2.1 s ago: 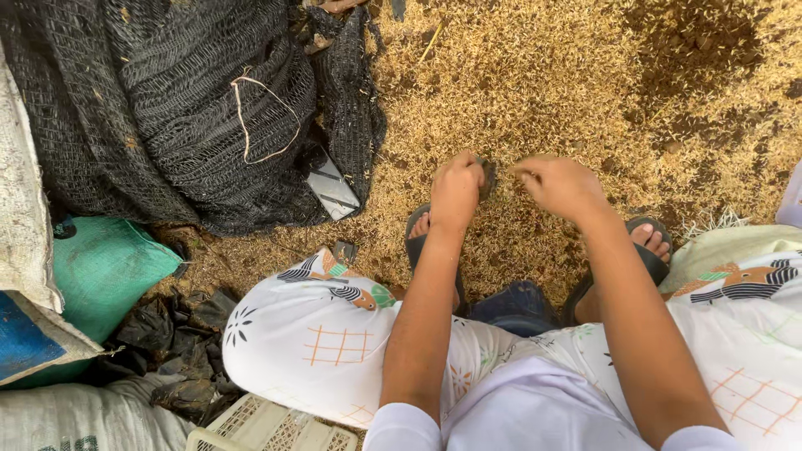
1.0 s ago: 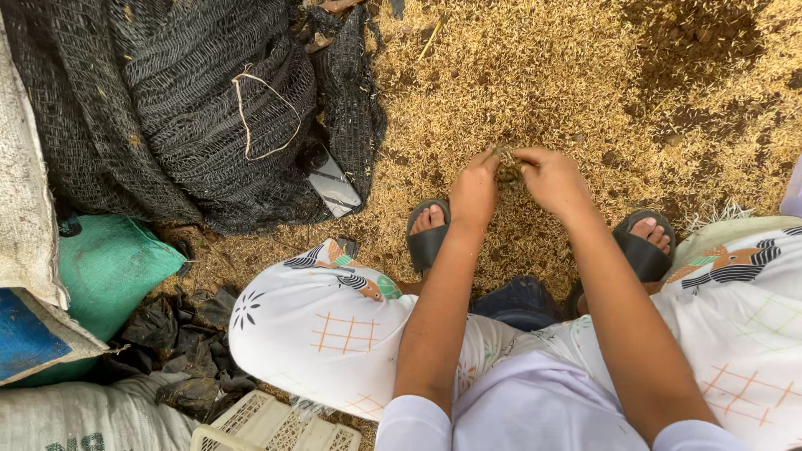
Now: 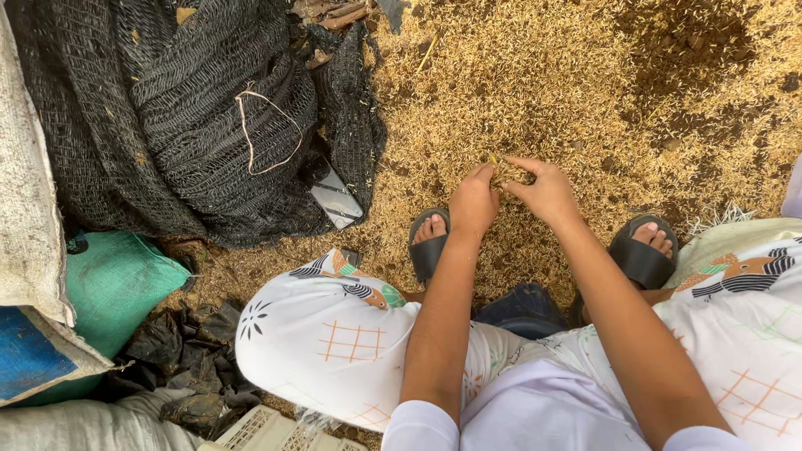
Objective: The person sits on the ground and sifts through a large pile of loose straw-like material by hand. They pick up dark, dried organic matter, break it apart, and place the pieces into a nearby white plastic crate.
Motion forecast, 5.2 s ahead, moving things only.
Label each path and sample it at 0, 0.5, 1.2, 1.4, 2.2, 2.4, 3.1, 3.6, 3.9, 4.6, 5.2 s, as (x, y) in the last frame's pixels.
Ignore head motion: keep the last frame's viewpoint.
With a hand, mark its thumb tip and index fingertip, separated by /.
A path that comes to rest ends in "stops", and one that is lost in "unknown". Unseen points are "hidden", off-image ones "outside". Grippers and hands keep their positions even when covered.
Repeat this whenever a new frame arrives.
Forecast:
small black plastic planting bag: (508, 175) (505, 179) (503, 176) (499, 189) (495, 188) (496, 192) (498, 185) (501, 191) (501, 191) (502, 179) (499, 186)
left hand: (494, 191)/(493, 166) (493, 192)/(494, 168) (488, 181)/(484, 167) (477, 178)/(478, 170) (485, 180)/(474, 182) (484, 182)/(476, 195) (503, 184)/(482, 211) (453, 160)/(447, 179) (449, 182)/(446, 174) (485, 179)/(474, 188) (492, 182)/(487, 192)
right hand: (504, 186)/(506, 159) (505, 196)/(498, 193) (521, 153)/(516, 145) (554, 172)/(562, 165) (498, 187)/(506, 168) (501, 191)/(499, 173) (524, 208)/(522, 191) (534, 225)/(554, 198) (549, 219)/(552, 207) (515, 185)/(512, 164) (513, 220)/(494, 184)

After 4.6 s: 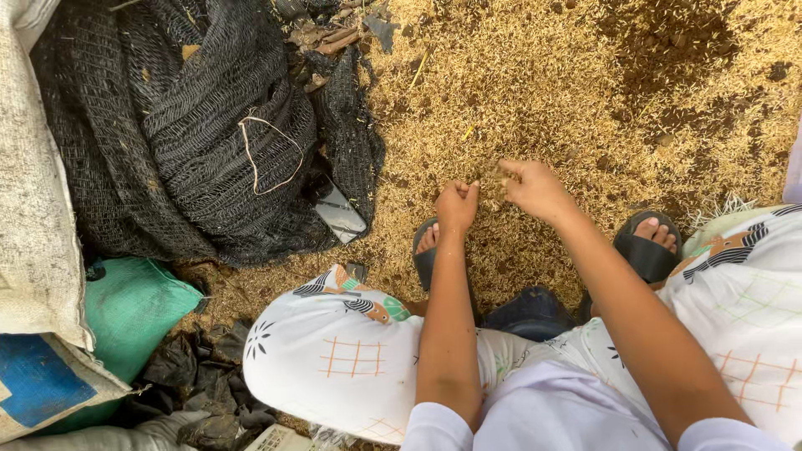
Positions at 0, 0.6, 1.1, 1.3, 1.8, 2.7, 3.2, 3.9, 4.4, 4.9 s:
small black plastic planting bag: (493, 183) (490, 190) (495, 201) (498, 200) (498, 192) (491, 196) (491, 195) (490, 200) (490, 200) (493, 205)
left hand: (476, 184)/(467, 194) (483, 186)/(479, 197) (489, 185)/(485, 180) (483, 192)/(472, 194) (491, 179)/(496, 172) (476, 190)/(466, 201) (473, 196)/(471, 205) (465, 199)/(466, 211) (468, 200)/(467, 203) (488, 191)/(489, 188)
right hand: (504, 188)/(500, 168) (505, 223)/(485, 189) (506, 219)/(515, 195) (513, 214)/(519, 182) (501, 226)/(494, 186) (519, 204)/(514, 197) (518, 187)/(522, 176) (491, 229)/(474, 206) (508, 221)/(511, 191) (503, 236)/(495, 196)

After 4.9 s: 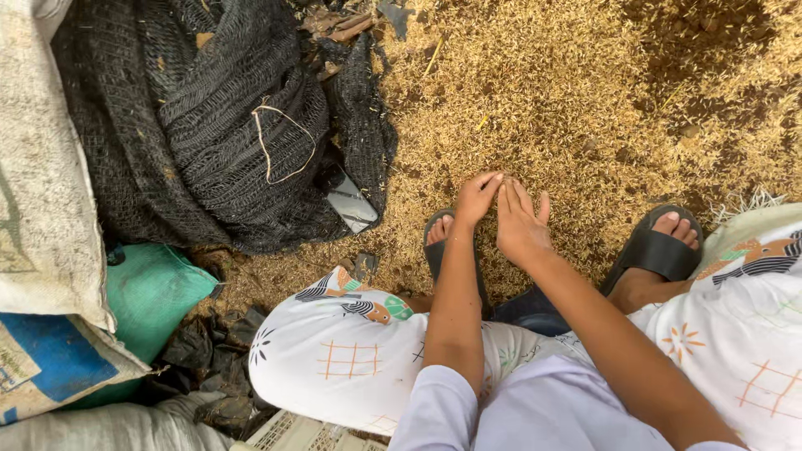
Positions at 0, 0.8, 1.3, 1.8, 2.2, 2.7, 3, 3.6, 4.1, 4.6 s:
small black plastic planting bag: (505, 194) (497, 194) (493, 195) (487, 206) (504, 185) (504, 185) (570, 165) (755, 180) outside outside
left hand: (500, 179)/(501, 176) (477, 178)/(481, 167) (478, 189)/(474, 192) (482, 189)/(481, 188) (470, 185)/(468, 199) (487, 173)/(485, 189) (557, 154)/(553, 166) (552, 159)/(545, 158) (562, 168)/(558, 166) (730, 187)/(744, 156)
right hand: (513, 226)/(507, 185) (537, 185)/(534, 162) (502, 190)/(496, 177) (499, 205)/(486, 171) outside (735, 123)/outside (573, 156)/(581, 137) (761, 165)/(770, 159) outside outside/(733, 140)

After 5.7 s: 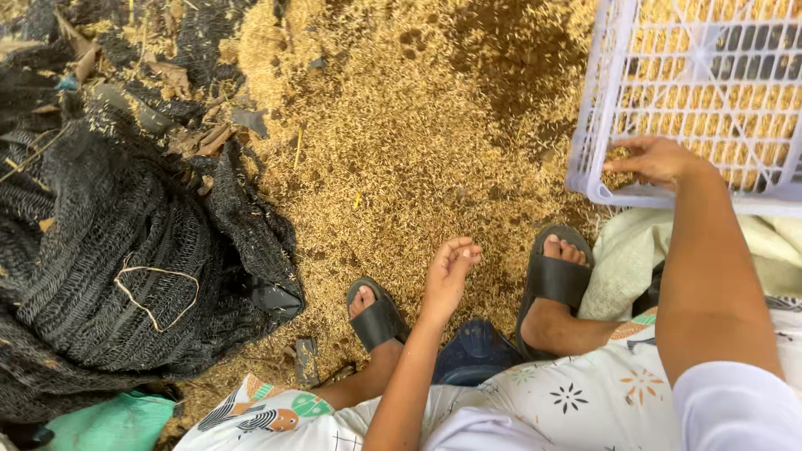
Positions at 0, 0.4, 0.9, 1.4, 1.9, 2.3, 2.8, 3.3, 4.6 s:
small black plastic planting bag: hidden hidden hidden hidden hidden hidden (729, 319) (726, 148) (380, 266)
left hand: (466, 250)/(471, 239) (469, 253)/(472, 241) (474, 233)/(473, 220) (435, 228)/(429, 212) (432, 235)/(430, 215) (434, 234)/(430, 212) (434, 238)/(432, 217) (441, 263)/(443, 235) (369, 269)/(356, 266)

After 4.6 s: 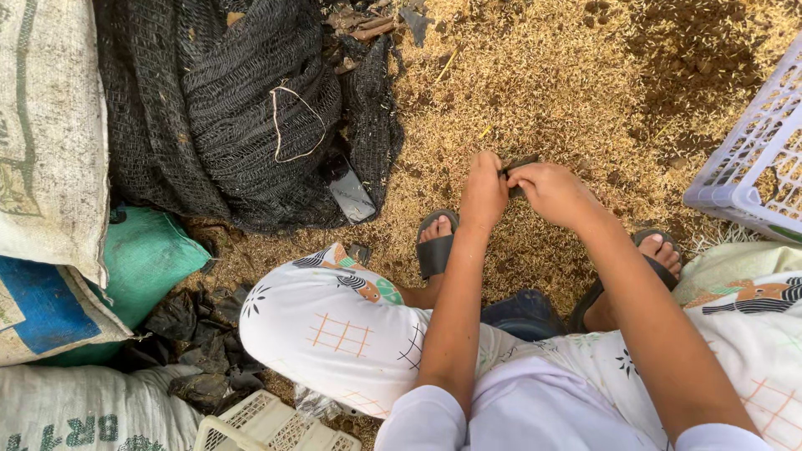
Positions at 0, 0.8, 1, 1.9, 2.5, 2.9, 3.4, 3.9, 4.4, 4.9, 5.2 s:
small black plastic planting bag: (518, 173) (475, 184) (467, 187) (496, 183) (499, 181) (504, 194) (499, 188) (499, 189) (508, 192) (504, 191) (500, 191)
left hand: (501, 174)/(493, 164) (464, 190)/(463, 171) (456, 192)/(454, 173) (495, 194)/(496, 180) (494, 196)/(490, 167) (494, 195)/(491, 175) (491, 195)/(491, 177) (489, 193)/(488, 182) (492, 185)/(490, 181) (498, 186)/(492, 172) (494, 183)/(493, 174)
right hand: (519, 183)/(510, 181) (509, 244)/(501, 243) (511, 211)/(505, 210) (511, 182)/(531, 159) (527, 194)/(526, 166) (542, 204)/(539, 187) (505, 193)/(499, 176) (510, 199)/(503, 200) (546, 231)/(537, 206) (524, 195)/(524, 183) (507, 196)/(506, 180)

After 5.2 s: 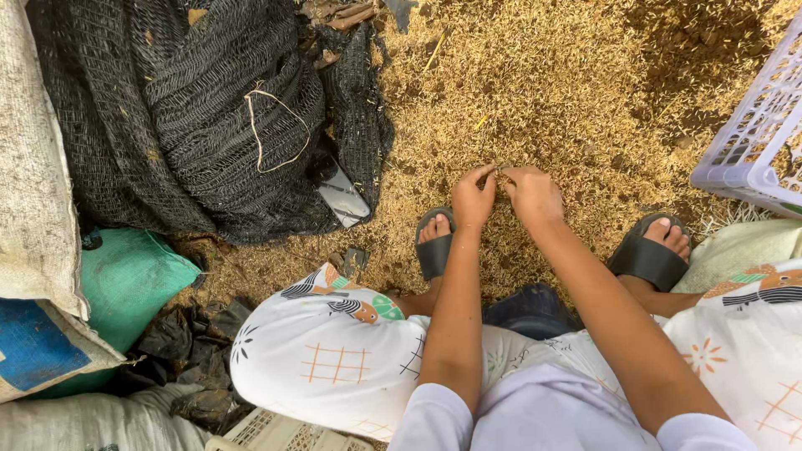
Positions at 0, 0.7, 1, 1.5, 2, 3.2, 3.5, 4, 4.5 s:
left hand: (492, 175)/(490, 166) (481, 175)/(476, 183) (484, 177)/(479, 186) (474, 178)/(478, 180) (488, 175)/(478, 187) (481, 175)/(480, 166) (490, 176)/(492, 164) (480, 173)/(486, 165) (491, 177)/(490, 161)
right hand: (507, 189)/(504, 172) (510, 209)/(492, 184) (506, 214)/(495, 193) (515, 206)/(513, 186) (503, 212)/(492, 183) (511, 213)/(516, 173) (506, 220)/(499, 181) (498, 208)/(488, 179) (548, 148)/(541, 124)

